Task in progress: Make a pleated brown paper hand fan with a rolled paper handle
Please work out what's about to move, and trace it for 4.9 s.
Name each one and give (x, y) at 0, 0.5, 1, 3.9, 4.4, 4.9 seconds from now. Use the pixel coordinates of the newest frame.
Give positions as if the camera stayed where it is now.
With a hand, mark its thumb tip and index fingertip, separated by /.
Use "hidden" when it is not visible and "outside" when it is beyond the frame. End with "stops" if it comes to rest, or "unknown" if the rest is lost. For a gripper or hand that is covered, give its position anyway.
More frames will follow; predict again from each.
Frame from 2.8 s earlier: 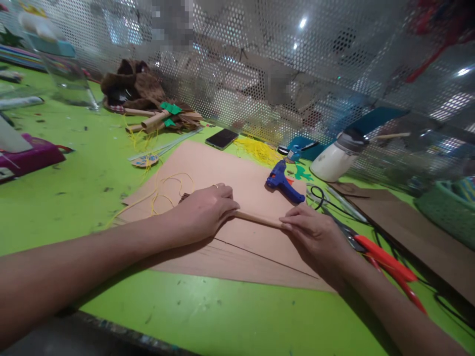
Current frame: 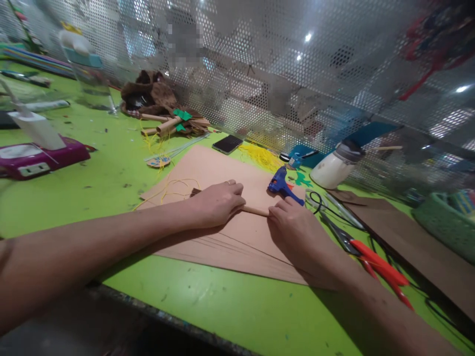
folded brown paper fan with rolled paper handle and yellow string: (243, 208) (243, 203) (246, 219) (239, 221) (245, 229) (244, 227)
left hand: (246, 208)/(237, 213) (245, 205)/(238, 210) (245, 221)/(243, 221) (236, 214)/(230, 223) (242, 245)/(256, 242) (242, 247)/(254, 246)
right hand: (274, 217)/(273, 225) (276, 218)/(279, 229) (279, 241)/(281, 248) unknown

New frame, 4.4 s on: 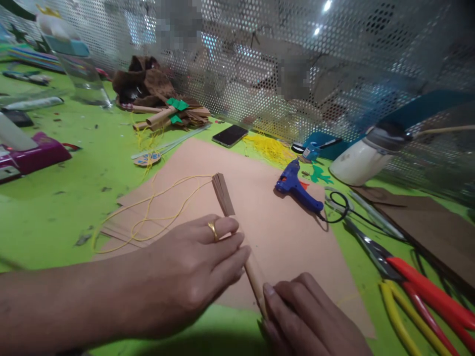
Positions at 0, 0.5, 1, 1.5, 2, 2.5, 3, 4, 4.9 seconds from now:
folded brown paper fan with rolled paper handle and yellow string: (242, 245) (242, 242) (239, 241) (239, 244) (243, 219) (269, 187) (260, 197) (263, 208) (259, 214)
left hand: (234, 274)/(255, 267) (234, 277)/(252, 270) (226, 245)/(234, 255) (247, 249)/(253, 248) (264, 240)/(270, 238) (288, 196)/(289, 201) (274, 206)/(275, 207) (283, 199)/(274, 208) (271, 187)/(283, 191)
right hand: (269, 310)/(259, 290) (272, 316)/(261, 291) (274, 311)/(259, 296) (267, 310)/(253, 295) (285, 326)/(270, 304) (293, 292)/(286, 268) (249, 252)/(249, 261) (250, 282)/(246, 284) (248, 280)/(246, 287)

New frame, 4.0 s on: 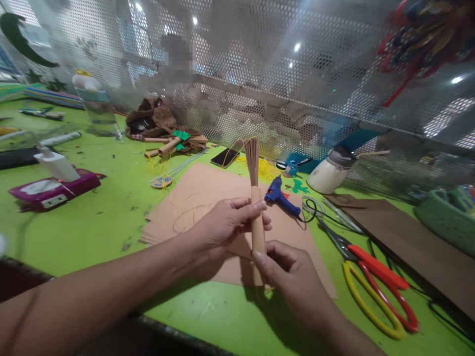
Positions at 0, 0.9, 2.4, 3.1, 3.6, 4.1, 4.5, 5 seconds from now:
folded brown paper fan with rolled paper handle and yellow string: (257, 213) (255, 216) (254, 212) (247, 204) (260, 210) (260, 211) (257, 217) (254, 217)
left hand: (268, 206)/(264, 212) (260, 199)/(269, 201) (267, 222)/(261, 229) (260, 209)/(257, 214) (267, 217)/(268, 220) (268, 219)/(269, 219) (266, 218)/(263, 214) (263, 216)/(258, 214)

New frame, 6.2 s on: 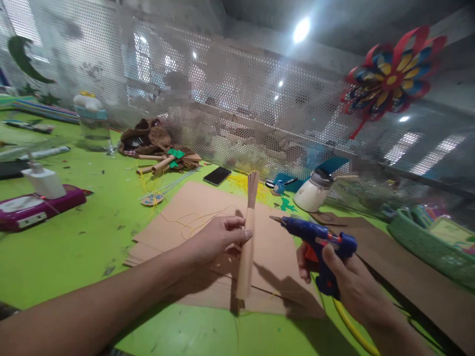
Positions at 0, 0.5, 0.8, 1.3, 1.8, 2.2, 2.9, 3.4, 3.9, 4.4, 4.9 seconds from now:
folded brown paper fan with rolled paper handle and yellow string: (248, 233) (252, 244) (247, 238) (248, 238) (250, 244) (251, 246) (252, 251) stops
blue hot glue gun: (319, 239) (320, 250) (311, 270) (306, 270) (308, 265) (311, 262) (311, 261) (313, 255) (311, 255) stops
left hand: (258, 234)/(258, 232) (263, 243)/(265, 241) (258, 237)/(258, 238) (258, 238)/(258, 240) (259, 241)/(257, 244) (261, 242)/(259, 246) (265, 246)/(262, 250) stops
right hand: (316, 243)/(299, 255) (315, 260)/(306, 274) (311, 285)/(309, 301) (306, 284)/(296, 283) (304, 279)/(296, 278) (303, 277)/(298, 281) (304, 277)/(303, 283) (306, 267)/(305, 278) (303, 265)/(298, 271) (304, 261)/(304, 277) (306, 261)/(307, 281)

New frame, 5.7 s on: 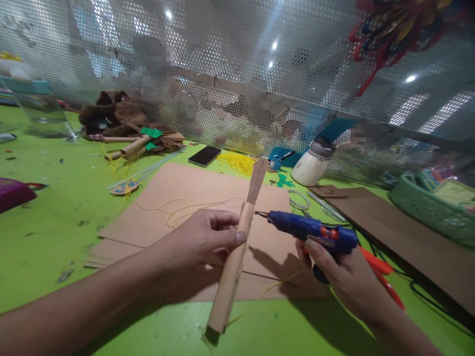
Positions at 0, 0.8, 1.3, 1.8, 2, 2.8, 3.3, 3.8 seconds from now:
folded brown paper fan with rolled paper handle and yellow string: (240, 242) (241, 242) (241, 241) (241, 240) (241, 239) (239, 240) (236, 232) (235, 227)
blue hot glue gun: (313, 231) (316, 231) (317, 234) (318, 234) (317, 242) (317, 254) (317, 269) (323, 265)
left hand: (258, 238)/(261, 232) (257, 242)/(259, 236) (255, 238)/(259, 230) (256, 236)/(258, 231) (256, 234)/(261, 227) (252, 232)/(256, 231) (249, 226)/(244, 226) (249, 222)/(243, 222)
right hand: (303, 241)/(303, 261) (305, 240)/(305, 258) (305, 246)/(301, 259) (307, 245)/(301, 257) (305, 252)/(303, 266) (306, 265)/(303, 272) (301, 289)/(291, 289) (304, 283)/(298, 280)

